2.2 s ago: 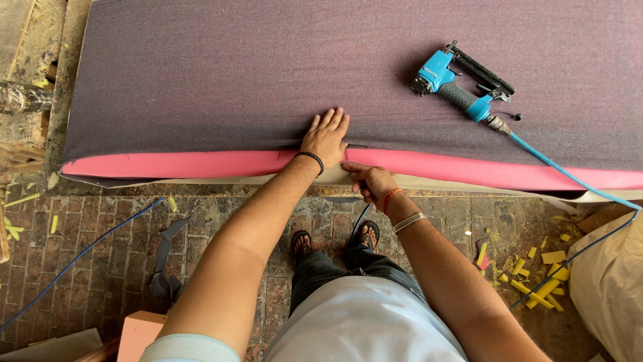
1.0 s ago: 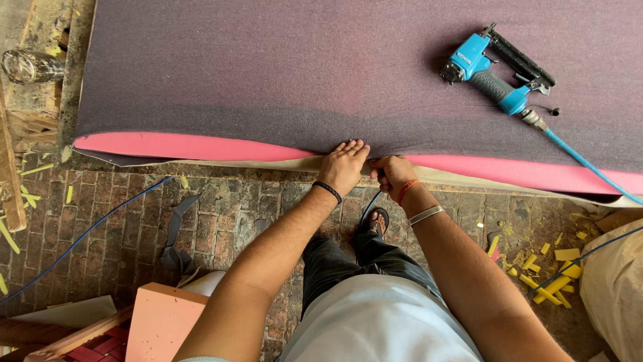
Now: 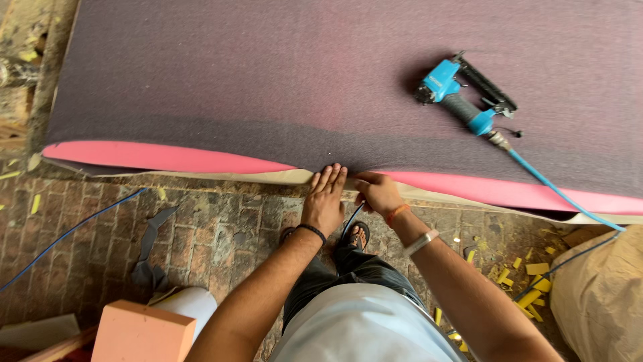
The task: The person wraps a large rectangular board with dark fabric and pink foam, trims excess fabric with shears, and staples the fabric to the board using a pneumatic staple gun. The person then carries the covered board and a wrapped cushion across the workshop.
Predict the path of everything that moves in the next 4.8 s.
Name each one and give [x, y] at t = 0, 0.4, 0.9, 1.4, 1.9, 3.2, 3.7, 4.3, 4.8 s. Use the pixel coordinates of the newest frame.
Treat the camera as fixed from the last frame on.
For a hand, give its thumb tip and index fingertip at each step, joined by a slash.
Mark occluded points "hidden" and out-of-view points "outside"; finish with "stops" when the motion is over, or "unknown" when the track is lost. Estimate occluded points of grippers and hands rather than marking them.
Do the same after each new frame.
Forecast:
blue pneumatic staple gun: [466, 96] [461, 91] [378, 196] [395, 178] [384, 160] [380, 106] [374, 126] stops
dark purple-grey fabric sheet: [342, 88] [336, 97] [347, 105] [350, 103] [348, 101] [332, 94] stops
left hand: [337, 198]/[342, 167] [344, 213]/[348, 170] [354, 214]/[359, 183] [359, 213]/[365, 175] [357, 207]/[364, 169] [288, 184]/[279, 156] [191, 180]/[192, 178] [213, 190]/[232, 182] [208, 185]/[226, 175]
right hand: [365, 177]/[360, 174] [429, 120]/[462, 72] [374, 205]/[381, 212] [395, 197]/[404, 195] [403, 174]/[413, 165] [375, 133]/[374, 100] [259, 186]/[261, 185] [215, 197]/[210, 212] [213, 209]/[205, 224]

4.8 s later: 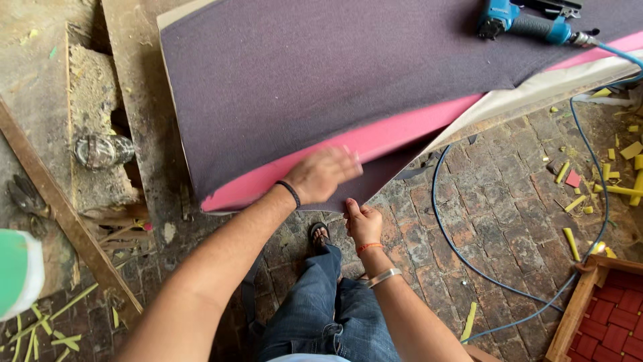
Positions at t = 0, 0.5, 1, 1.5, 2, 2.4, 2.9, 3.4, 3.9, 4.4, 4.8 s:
blue pneumatic staple gun: [528, 17] [528, 17] [528, 17] [528, 17] [528, 17] [528, 17] outside [429, 55] [355, 133] [342, 112] [337, 117]
dark purple-grey fabric sheet: [352, 70] [361, 81] [361, 88] [370, 77] [363, 79] [367, 70] [364, 63] [361, 65] [364, 73] [360, 59] [348, 54]
left hand: [338, 171]/[357, 149] [336, 150]/[330, 117] [332, 145]/[338, 131] [321, 162]/[327, 145] [321, 162]/[325, 149] [326, 170]/[324, 150] [346, 183]/[327, 144] [345, 182]/[330, 140] [350, 179]/[339, 145] [346, 176]/[336, 138] [339, 174]/[337, 139]
right hand: [349, 196]/[347, 214] [345, 149]/[335, 159] [349, 163]/[339, 162] [342, 159]/[334, 161] [338, 159]/[329, 159] [339, 156]/[332, 160] [462, 46]/outside [427, 85]/[444, 67] [362, 146]/[380, 143] [368, 113]/[366, 107] [357, 116]/[347, 112]

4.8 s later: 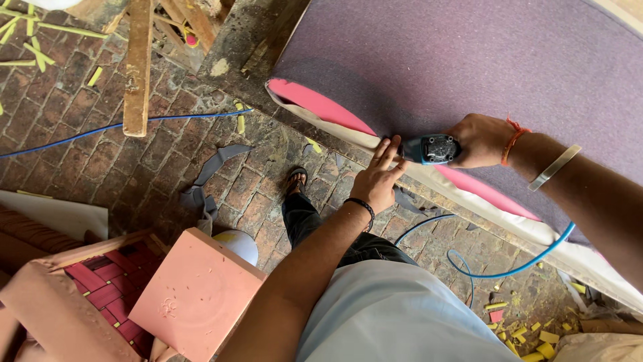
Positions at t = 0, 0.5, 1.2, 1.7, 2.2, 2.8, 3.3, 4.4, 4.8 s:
blue pneumatic staple gun: [434, 150] [429, 147] [554, 201] outside outside outside outside stops
dark purple-grey fabric sheet: [472, 85] [469, 87] [454, 121] [454, 121] [454, 121] [454, 121] [454, 121] outside outside
left hand: [381, 181]/[409, 158] [380, 182]/[405, 160] [368, 178]/[390, 144] [423, 174]/[438, 148] [556, 266]/[584, 232] [621, 306]/outside [589, 334]/[589, 335] outside outside
right hand: [446, 163]/[441, 151] [446, 155]/[437, 147] [503, 202]/[518, 207] [536, 306]/[545, 296] outside outside [642, 346]/[619, 345] [618, 328]/[606, 340] outside

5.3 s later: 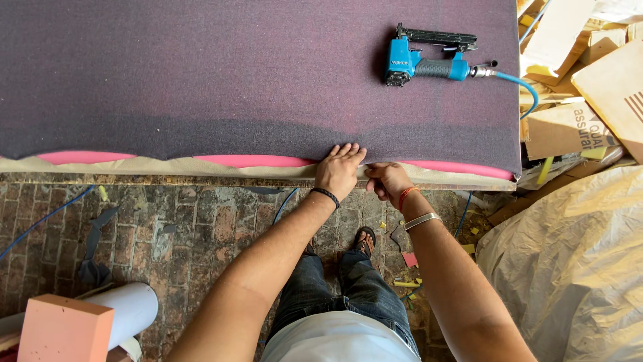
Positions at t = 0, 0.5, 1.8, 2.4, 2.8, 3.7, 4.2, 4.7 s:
blue pneumatic staple gun: [428, 56] [428, 56] [428, 56] [382, 118] [374, 170] [366, 155] [365, 151] [407, 151]
dark purple-grey fabric sheet: [261, 78] [248, 78] [256, 73] [261, 84] [271, 94] [280, 104] [286, 107] [256, 90]
left hand: [352, 161]/[366, 145] [351, 139]/[353, 121] [361, 203]/[367, 159] [371, 203]/[377, 161] [375, 204]/[382, 165] [375, 194]/[387, 162] [376, 196]/[388, 159] [365, 192]/[380, 158]
right hand: [369, 170]/[361, 165] [360, 169]/[354, 151] [417, 138]/[416, 126] [410, 152]/[416, 132] [408, 191]/[420, 184] [428, 153]/[414, 146] [425, 141]/[408, 141] [458, 155]/[429, 137]

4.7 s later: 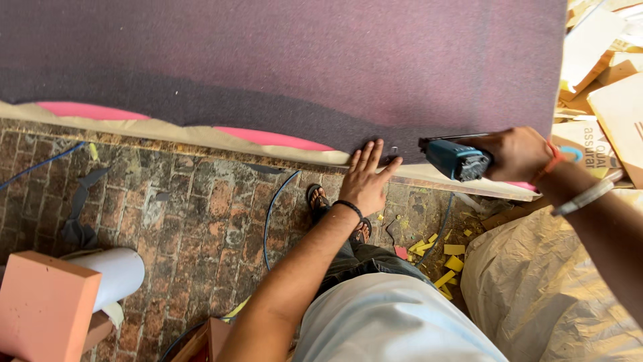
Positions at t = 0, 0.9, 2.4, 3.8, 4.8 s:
blue pneumatic staple gun: [464, 157] [497, 24] [87, 130] outside outside
left hand: [378, 186]/[398, 155] [367, 76]/[364, 71] [80, 198]/[31, 159] outside outside
right hand: [480, 162]/[454, 140] [496, 57]/[475, 19] [139, 107]/[129, 124] outside outside

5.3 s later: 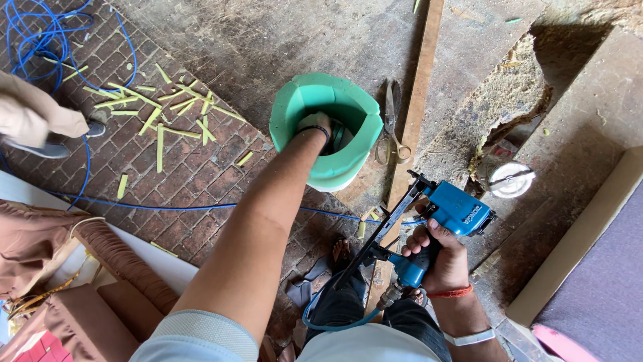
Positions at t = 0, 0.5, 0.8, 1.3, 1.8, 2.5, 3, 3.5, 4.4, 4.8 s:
blue pneumatic staple gun: [427, 227] [419, 225] [438, 235] [508, 286] [553, 291] [494, 239] [432, 229] [538, 271] outside outside
strip of metal staples: hidden [329, 96] [291, 73] [460, 234] [562, 269] hidden hidden hidden hidden hidden
left hand: [329, 121]/[327, 121] [326, 117]/[318, 105] [314, 95]/[302, 86] [456, 254]/[451, 226] [538, 291]/[537, 275] [435, 283]/[433, 248] [385, 235]/[406, 248] [485, 249]/[497, 274] outside outside
right hand: [432, 221]/[419, 211] [423, 219]/[415, 215] [445, 233]/[428, 218] [530, 287]/[502, 264] [576, 304]/[545, 275] [508, 225]/[483, 209] [444, 227]/[417, 215] [553, 284]/[525, 252] outside outside

